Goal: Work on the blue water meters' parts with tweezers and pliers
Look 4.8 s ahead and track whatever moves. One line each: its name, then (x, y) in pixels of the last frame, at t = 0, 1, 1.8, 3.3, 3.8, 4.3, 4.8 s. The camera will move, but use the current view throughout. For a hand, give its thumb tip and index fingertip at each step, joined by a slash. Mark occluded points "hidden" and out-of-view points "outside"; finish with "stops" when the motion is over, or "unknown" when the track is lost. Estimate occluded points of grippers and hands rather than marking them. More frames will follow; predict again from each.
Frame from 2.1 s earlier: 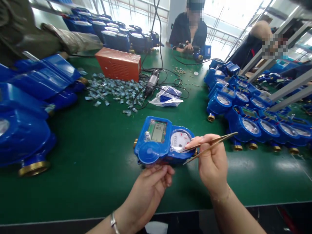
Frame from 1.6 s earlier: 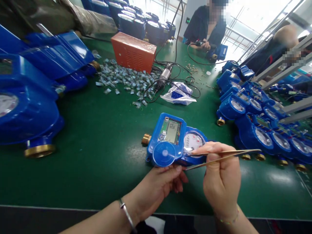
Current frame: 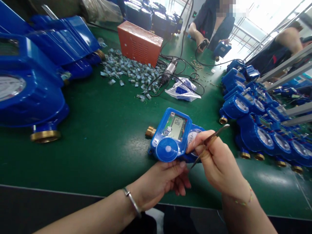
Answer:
blue water meter with LCD: (179, 138) (178, 139) (179, 143) (168, 146) (169, 147) (168, 149) (167, 144)
metal tweezers: (210, 143) (214, 143) (222, 152) (205, 160) (202, 177) (205, 180) (199, 171)
left hand: (189, 166)/(189, 177) (186, 170)/(195, 179) (169, 149)/(165, 160) (180, 123)/(176, 131) (182, 125)/(178, 131) (182, 126)/(179, 132) (181, 124)/(177, 129)
right hand: (197, 147)/(192, 151) (201, 147)/(195, 151) (220, 150)/(217, 148) (192, 159)/(184, 161) (182, 168)/(174, 179) (182, 172)/(177, 182) (178, 166)/(171, 175)

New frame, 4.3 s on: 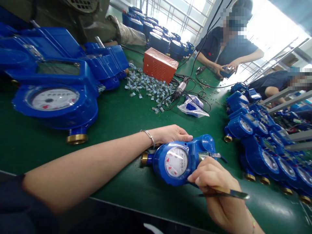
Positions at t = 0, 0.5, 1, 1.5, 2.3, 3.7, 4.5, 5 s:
blue water meter with LCD: (184, 160) (183, 155) (185, 154) (185, 156) (184, 156) (183, 159) (184, 160) (186, 149)
metal tweezers: (222, 192) (217, 183) (202, 150) (203, 147) (209, 160) (203, 151) (215, 155) (232, 138)
left hand: (197, 140)/(190, 144) (195, 138)/(189, 141) (187, 129)/(184, 129) (180, 205)/(180, 218) (196, 190)/(186, 198) (192, 186)/(195, 197) (187, 192)/(192, 196) (189, 184)/(187, 181)
right hand: (199, 183)/(196, 191) (197, 176)/(192, 184) (198, 152)/(192, 159) (199, 149)/(194, 156) (199, 161)/(192, 167) (196, 154)/(191, 164) (204, 155)/(200, 158) (233, 133)/(228, 136)

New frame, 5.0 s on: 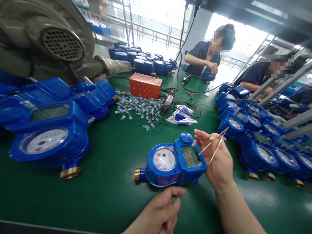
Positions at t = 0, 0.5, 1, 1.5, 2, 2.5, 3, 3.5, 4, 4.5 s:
blue water meter with LCD: (175, 162) (169, 181) (176, 171) (176, 168) (177, 153) (176, 154) (176, 170) stops
metal tweezers: (214, 144) (224, 200) (221, 164) (233, 213) (230, 208) (220, 161) (232, 209) (241, 230) (232, 224) (229, 225)
left hand: (182, 200)/(183, 195) (152, 186)/(151, 211) (172, 183)/(172, 223) (178, 186)/(177, 221) (182, 175)/(190, 190) (194, 180)/(196, 186) (175, 187)/(178, 214) (175, 184)/(173, 214) (175, 184)/(176, 220) (176, 185)/(176, 220)
right hand: (213, 139)/(211, 142) (221, 195)/(217, 193) (219, 160)/(217, 161) (225, 210)/(222, 206) (221, 205)/(219, 201) (218, 159)/(214, 158) (230, 206)/(225, 205) (232, 220)/(227, 217) (215, 212)/(214, 207) (211, 212)/(205, 208)

